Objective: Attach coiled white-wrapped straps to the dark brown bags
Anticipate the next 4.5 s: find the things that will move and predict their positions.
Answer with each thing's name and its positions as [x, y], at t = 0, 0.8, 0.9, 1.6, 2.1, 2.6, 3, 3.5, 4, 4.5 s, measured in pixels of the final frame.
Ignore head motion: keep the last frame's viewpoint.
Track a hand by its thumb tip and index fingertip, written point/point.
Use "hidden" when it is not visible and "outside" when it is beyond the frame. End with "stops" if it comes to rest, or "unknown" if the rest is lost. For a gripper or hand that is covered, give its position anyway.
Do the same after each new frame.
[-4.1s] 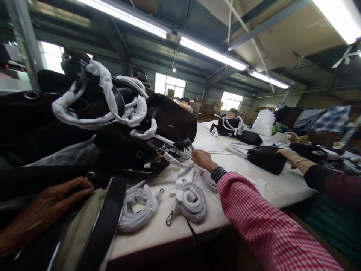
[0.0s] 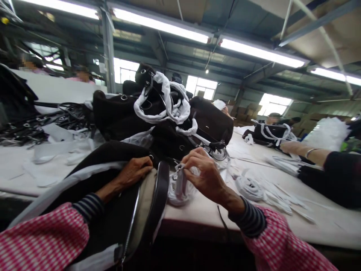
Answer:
coiled white-wrapped strap with metal clasps: [180, 183] [169, 181] [168, 181] [170, 182] [170, 181] [171, 182] stops
right hand: [184, 169]/[185, 176] [155, 167]/[155, 167] [155, 166]/[156, 167] [160, 167]/[160, 167] [156, 165]/[159, 166] [155, 167]/[156, 168] [160, 169]/[159, 170] [157, 169]/[158, 170] [157, 169]/[159, 170] unknown

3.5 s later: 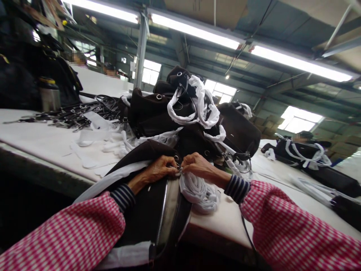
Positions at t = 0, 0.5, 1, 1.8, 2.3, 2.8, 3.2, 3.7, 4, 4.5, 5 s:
coiled white-wrapped strap with metal clasps: [193, 186] [193, 187] [193, 187] [193, 188] [193, 189] [193, 188] [193, 189] [195, 189] [194, 188] [196, 193] [196, 194]
left hand: [180, 172]/[177, 172] [180, 171]/[175, 172] [180, 172]/[176, 172] [178, 174]/[177, 172] [177, 171]/[181, 167] [179, 172]/[181, 171] [178, 171]/[180, 172] [178, 166]/[177, 168] [178, 166]/[177, 167] [178, 165]/[176, 160] [178, 164]/[173, 162]

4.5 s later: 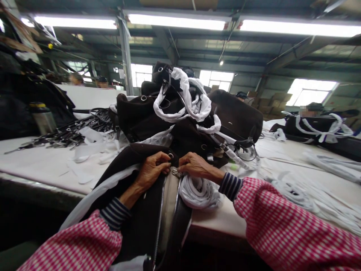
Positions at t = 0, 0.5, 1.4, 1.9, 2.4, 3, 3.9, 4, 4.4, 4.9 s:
left hand: [173, 165]/[170, 160] [172, 164]/[167, 163] [172, 165]/[167, 165] [170, 168]/[170, 163] [169, 168]/[172, 173] [172, 168]/[171, 171] stops
right hand: [180, 170]/[182, 173] [178, 171]/[183, 173] [175, 171]/[178, 174] [173, 172]/[171, 172] [176, 171]/[174, 173] [182, 165]/[181, 168] [184, 186]/[184, 184] [182, 186]/[182, 185] [182, 188]/[179, 187] [183, 179]/[181, 182]

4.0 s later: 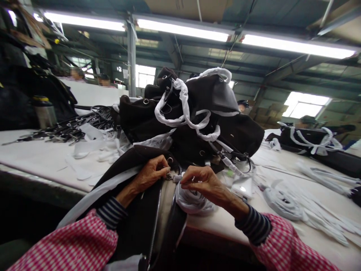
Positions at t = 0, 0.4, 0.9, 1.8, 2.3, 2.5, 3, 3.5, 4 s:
right hand: [181, 187]/[181, 186] [181, 189]/[178, 189] [181, 181]/[180, 184] [177, 182]/[178, 183] [174, 170]/[174, 171] [184, 172]/[179, 171] [176, 181]/[175, 182] [180, 179]/[177, 173] [175, 171]/[174, 165]

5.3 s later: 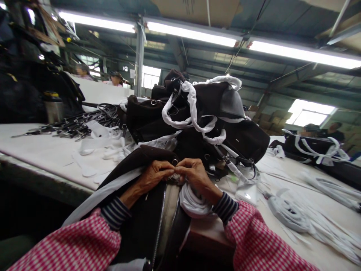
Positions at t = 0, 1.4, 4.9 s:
dark brown bag with beige lining: [142, 210] [141, 209] outside
right hand: [176, 169]/[176, 172] [179, 166]/[179, 168] outside/[303, 7]

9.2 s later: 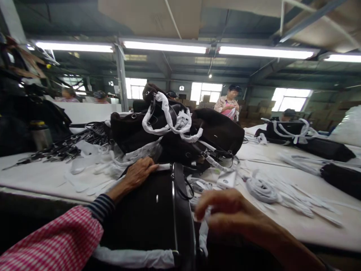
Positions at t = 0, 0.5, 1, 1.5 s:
left hand: [157, 165]/[153, 169] [151, 161]/[148, 168] [153, 161]/[150, 168] [178, 211]/[176, 206]
right hand: [201, 231]/[194, 221] [188, 227]/[195, 228] [185, 242]/[194, 249] [174, 182]/[172, 183]

